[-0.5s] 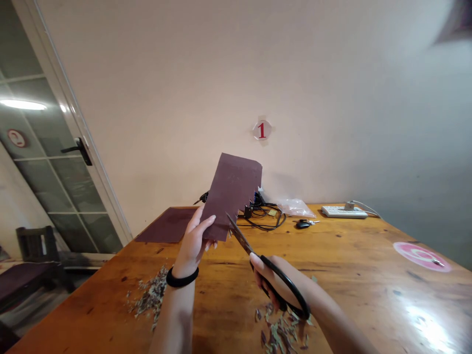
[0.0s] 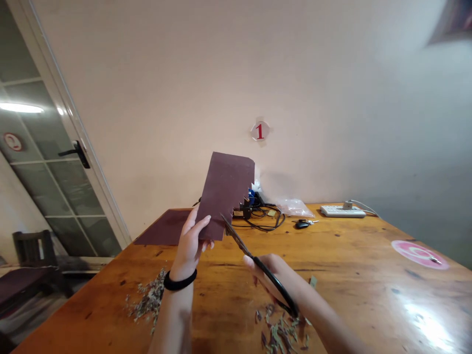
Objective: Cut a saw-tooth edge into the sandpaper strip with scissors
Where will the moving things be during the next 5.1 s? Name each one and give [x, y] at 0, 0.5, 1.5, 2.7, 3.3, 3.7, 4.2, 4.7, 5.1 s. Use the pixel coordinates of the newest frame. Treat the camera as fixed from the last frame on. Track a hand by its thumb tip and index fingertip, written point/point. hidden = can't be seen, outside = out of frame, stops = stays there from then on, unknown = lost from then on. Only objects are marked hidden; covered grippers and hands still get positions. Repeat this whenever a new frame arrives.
jagged maroon sandpaper with green backing: [225, 190] [227, 193] [231, 192] [231, 193] [234, 195] [233, 194] [220, 190] [231, 193] [238, 196]
left hand: [214, 216]/[207, 201] [214, 218]/[208, 202] [218, 218]/[212, 203] [217, 218]/[212, 204] [220, 219]/[217, 205] [220, 218]/[217, 204] [214, 215]/[207, 200] [218, 218]/[215, 203] [220, 221]/[218, 205]
right hand: [238, 256]/[259, 281] [246, 262]/[255, 281] [248, 251]/[255, 283] [254, 254]/[254, 278] [251, 254]/[256, 280] [245, 248]/[262, 286] [243, 260]/[258, 271] [249, 261]/[259, 276] [245, 255]/[263, 281]

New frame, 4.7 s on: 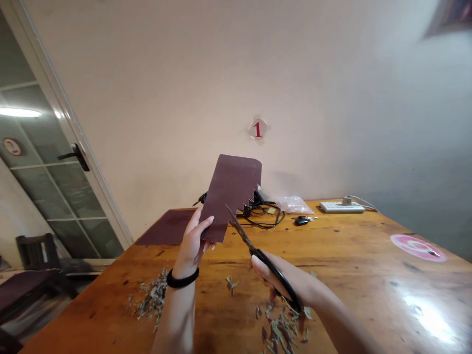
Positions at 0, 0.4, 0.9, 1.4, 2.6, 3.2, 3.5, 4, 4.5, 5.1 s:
jagged maroon sandpaper with green backing: [229, 192] [236, 195] [230, 193] [233, 194] [235, 195] [232, 193] [209, 183] [227, 183] [230, 185] [230, 186]
left hand: [216, 217]/[214, 203] [219, 220]/[216, 204] [215, 217]/[213, 205] [217, 219]/[213, 204] [219, 219]/[218, 205] [216, 216]/[213, 203] [208, 211]/[197, 198] [221, 214]/[209, 201] [226, 217]/[213, 202] [228, 215]/[214, 201]
right hand: [247, 258]/[258, 273] [243, 253]/[262, 277] [236, 257]/[260, 271] [243, 255]/[253, 274] [241, 246]/[262, 275] [241, 256]/[254, 271] [243, 258]/[247, 275] [244, 244]/[249, 267] [252, 253]/[257, 268] [246, 249]/[251, 264]

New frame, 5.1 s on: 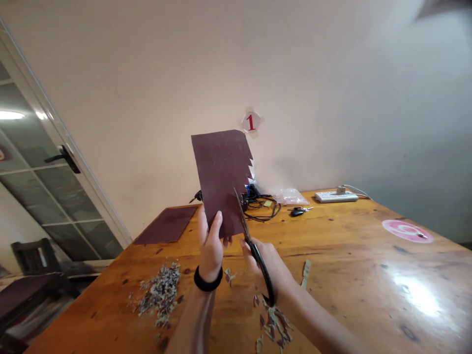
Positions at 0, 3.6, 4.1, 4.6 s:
jagged maroon sandpaper with green backing: [222, 181] [218, 206] [220, 204] [228, 204]
left hand: [220, 211]/[207, 198] [212, 215]/[211, 202] [212, 212]/[209, 199] [218, 214]/[218, 202]

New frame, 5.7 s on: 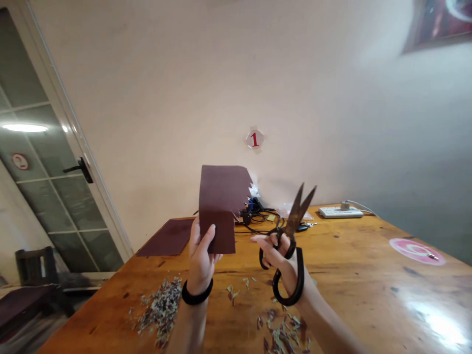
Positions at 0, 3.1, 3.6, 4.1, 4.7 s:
jagged maroon sandpaper with green backing: [221, 202] [198, 207] [202, 208] [249, 233] [256, 238]
large black-handled scissors: [289, 231] hidden hidden [389, 245] [302, 222]
left hand: [216, 224]/[208, 207] [229, 221]/[228, 219] [234, 222]/[231, 230] [225, 230]/[226, 216] [220, 231]/[226, 211]

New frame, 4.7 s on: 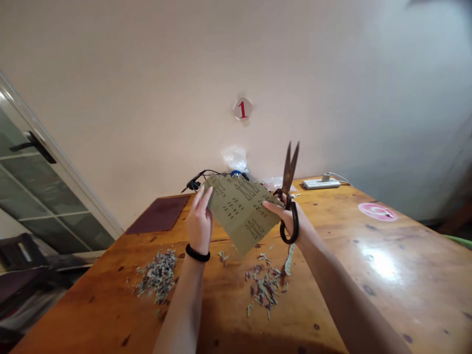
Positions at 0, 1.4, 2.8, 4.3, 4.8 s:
jagged maroon sandpaper with green backing: [242, 209] [184, 192] [188, 193] [182, 202] [181, 204]
large black-handled scissors: [286, 192] [251, 211] [252, 209] [237, 221] [236, 226]
left hand: [207, 206]/[212, 186] [189, 198]/[186, 192] [194, 197]/[193, 199] [181, 202]/[183, 198] [182, 204]/[183, 199]
right hand: [262, 200]/[267, 197] [244, 215]/[254, 230] [246, 211]/[257, 232] [228, 227]/[252, 238] [225, 237]/[247, 243]

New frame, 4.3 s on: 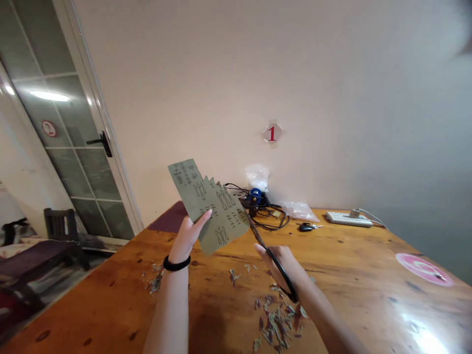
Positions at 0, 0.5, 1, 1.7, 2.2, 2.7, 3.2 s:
jagged maroon sandpaper with green backing: [210, 209] [209, 211] [222, 215] stops
left hand: [211, 210]/[211, 205] [211, 212]/[210, 207] [224, 215]/[224, 211] [224, 213]/[224, 209] [226, 216]/[225, 215] [228, 216]/[228, 214] [226, 214]/[226, 210]
right hand: [251, 243]/[272, 260] [247, 252]/[266, 265] [260, 237]/[267, 268] [258, 236]/[280, 259] [258, 245]/[267, 256] [260, 237]/[269, 258] [260, 234]/[266, 261]

